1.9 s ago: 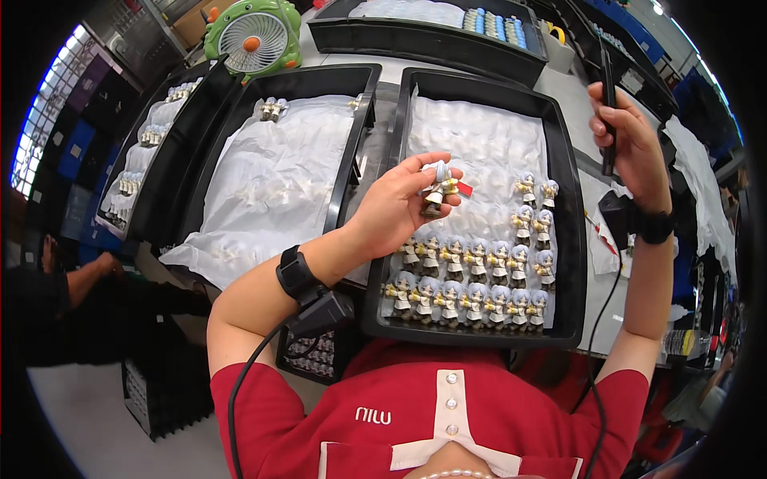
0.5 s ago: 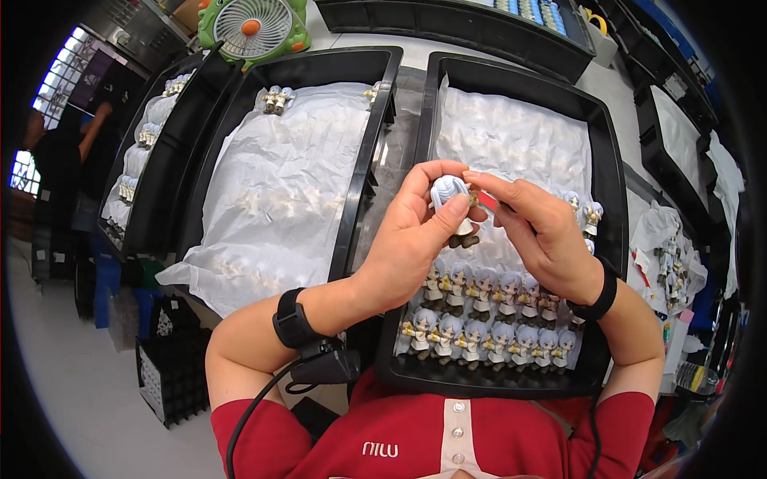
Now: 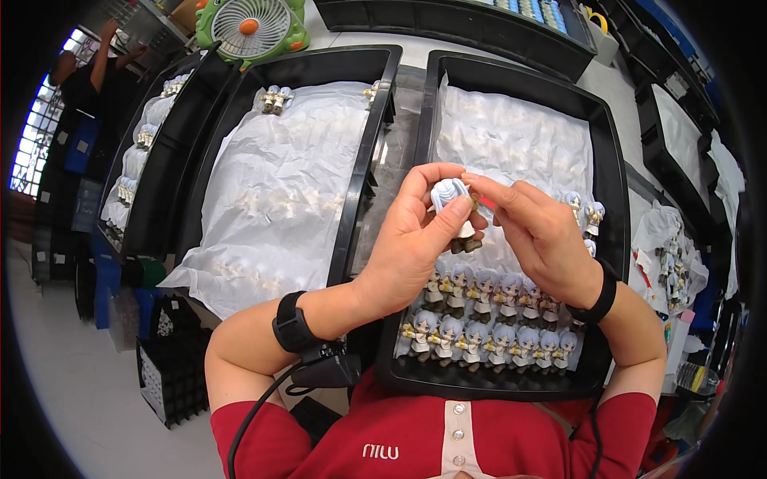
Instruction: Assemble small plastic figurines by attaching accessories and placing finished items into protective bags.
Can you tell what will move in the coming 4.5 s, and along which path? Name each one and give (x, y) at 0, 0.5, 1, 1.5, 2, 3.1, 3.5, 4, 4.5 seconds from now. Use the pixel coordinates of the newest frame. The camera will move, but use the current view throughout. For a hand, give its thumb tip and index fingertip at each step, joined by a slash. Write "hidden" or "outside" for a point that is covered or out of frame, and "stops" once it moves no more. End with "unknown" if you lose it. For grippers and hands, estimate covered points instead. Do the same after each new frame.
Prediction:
left hand: (462, 198)/(464, 175) (464, 199)/(463, 176) (452, 187)/(468, 176) (445, 182)/(479, 180) (446, 186)/(478, 181) (450, 187)/(479, 189) (454, 189)/(473, 177) (468, 209)/(464, 171) (476, 215)/(467, 173)

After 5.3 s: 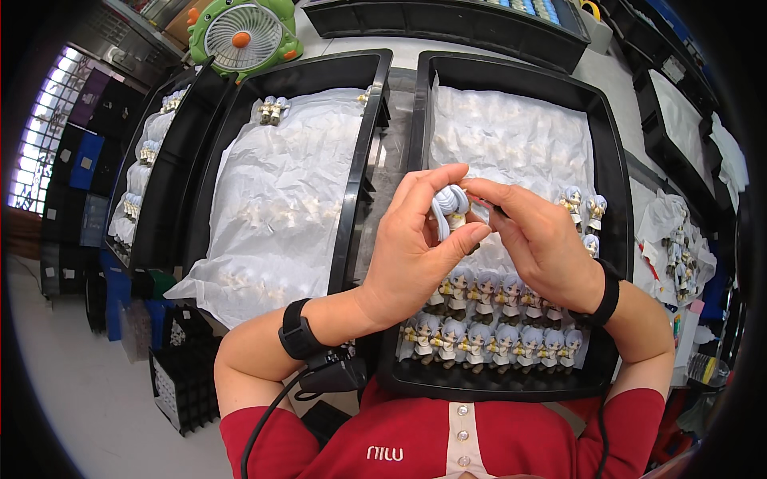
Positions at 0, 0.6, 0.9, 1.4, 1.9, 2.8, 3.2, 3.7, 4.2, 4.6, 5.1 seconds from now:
white-haired plastic figurine: (453, 213) (442, 223) (448, 231) (438, 220) (454, 222) (462, 214) (461, 209) (462, 212) (463, 216) (465, 220) (464, 224)
black pen-shaped tool: (499, 211) (700, 170) (626, 212) hidden hidden hidden hidden hidden hidden hidden hidden
red sanding strip: (484, 201) (484, 201) (484, 201) (484, 201) (491, 191) (489, 182) (484, 200) (497, 179) (486, 201) (508, 170) (496, 182)
left hand: (474, 229)/(463, 171) (463, 224)/(457, 179) (466, 218)/(465, 189) (432, 178)/(455, 178) (449, 184)/(466, 181) (472, 207)/(467, 185) (470, 207)/(458, 181) (471, 209)/(461, 183) (472, 205)/(465, 184) (462, 196)/(480, 191) (468, 200)/(482, 193)
right hand: (504, 221)/(476, 181) (706, 139)/(700, 99) (626, 211)/(624, 191) (507, 199)/(515, 191) (493, 194)/(496, 186) (498, 182)/(497, 179) (491, 188)/(492, 185) (503, 176)/(505, 171) (494, 192)/(496, 186) (514, 169)/(513, 162) (497, 185)/(500, 177)

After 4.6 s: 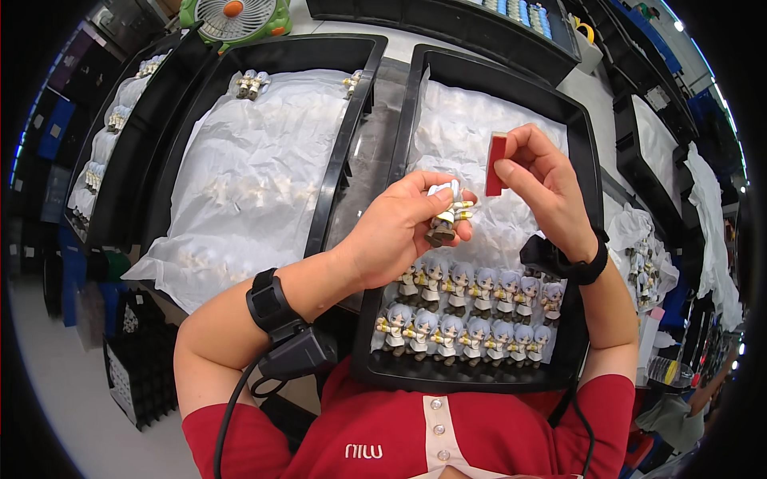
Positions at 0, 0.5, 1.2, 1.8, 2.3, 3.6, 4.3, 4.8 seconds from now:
red sanding strip: (495, 165) (481, 176) (488, 166) (485, 165) (496, 156) (479, 170) stops
left hand: (447, 187)/(462, 184) (454, 190)/(464, 186) (448, 189)/(470, 188) (464, 203)/(459, 179) (463, 209)/(458, 182) (455, 209)/(453, 182) stops
right hand: (501, 166)/(500, 159) (482, 179)/(485, 173) (492, 190)/(480, 165) (486, 196)/(482, 162) (490, 183)/(489, 155) (483, 195)/(479, 165) (483, 195)/(476, 172) (478, 198)/(473, 177)

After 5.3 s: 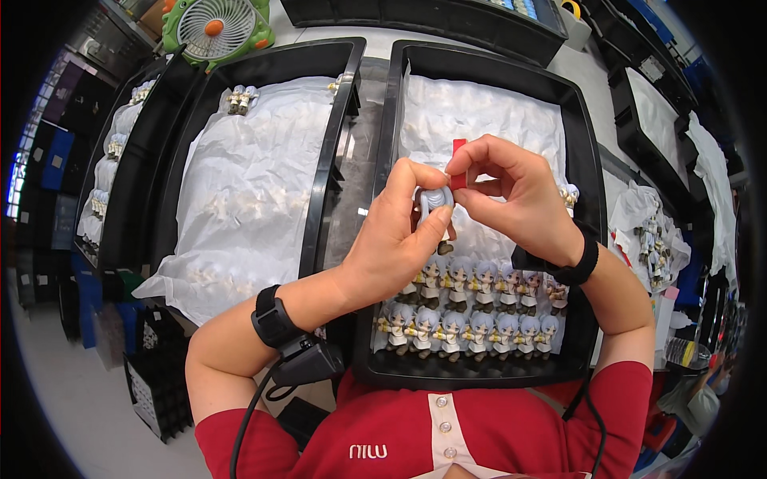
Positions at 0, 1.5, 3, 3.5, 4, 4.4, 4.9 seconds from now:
red sanding strip: (459, 166) (453, 156) (470, 186) (476, 175) (474, 180) (478, 173) (473, 173)
left hand: (445, 210)/(443, 184) (444, 195)/(446, 167) (446, 209)/(440, 179) (447, 210)/(444, 183) (453, 210)/(450, 183) (435, 186)/(447, 170) (422, 174)/(458, 170)
right hand: (467, 193)/(456, 171) (473, 192)/(457, 158) (465, 193)/(468, 169) (472, 188)/(478, 168) (473, 185)/(481, 163) (475, 179)/(487, 154) (467, 186)/(483, 155)

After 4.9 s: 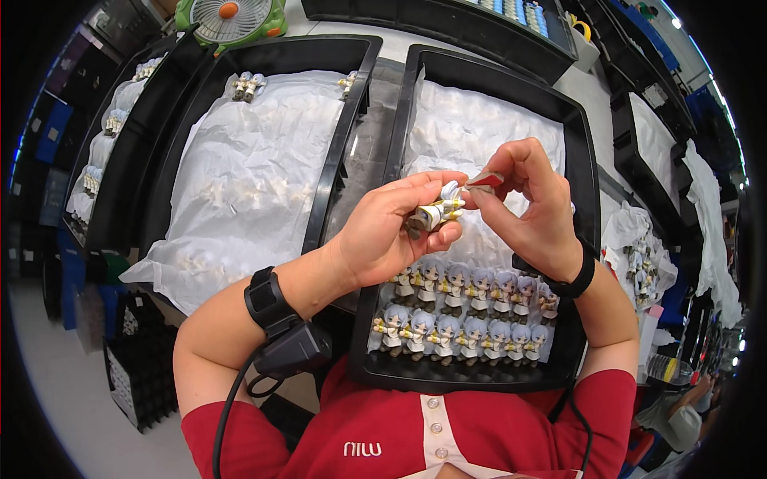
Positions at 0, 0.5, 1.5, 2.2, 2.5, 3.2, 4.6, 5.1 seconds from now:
red sanding strip: (484, 182) (480, 189) hidden hidden hidden hidden (469, 189) (469, 189)
left hand: (434, 178)/(468, 177) (443, 184)/(466, 184) (436, 176)/(450, 167) (458, 202)/(455, 171) (451, 208)/(449, 172) (451, 213)/(451, 180) (450, 207)/(452, 182) (452, 212)/(453, 189)
right hand: (476, 193)/(496, 165) (479, 193)/(492, 170) (469, 186)/(464, 175) (471, 193)/(469, 186) (473, 195)/(469, 189) (473, 198)/(466, 195) (601, 227)/(600, 228) (586, 242)/(588, 241)

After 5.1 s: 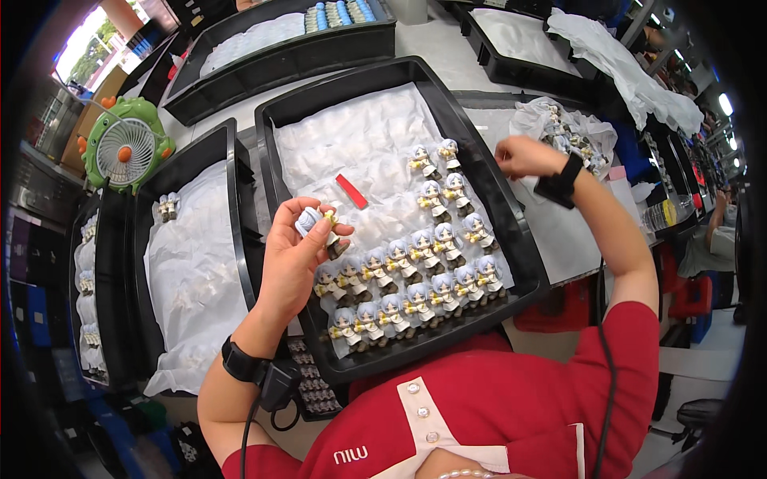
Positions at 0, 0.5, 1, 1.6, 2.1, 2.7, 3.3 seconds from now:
black pen-shaped tool: hidden (537, 92) (352, 186) hidden hidden hidden hidden
left hand: (326, 217)/(323, 199) (332, 217)/(329, 193) (336, 219)/(334, 192) (339, 220)/(330, 188) stops
right hand: (499, 162)/(502, 160) (525, 73)/(507, 82) (354, 194)/(325, 174) (366, 209)/(329, 194) stops

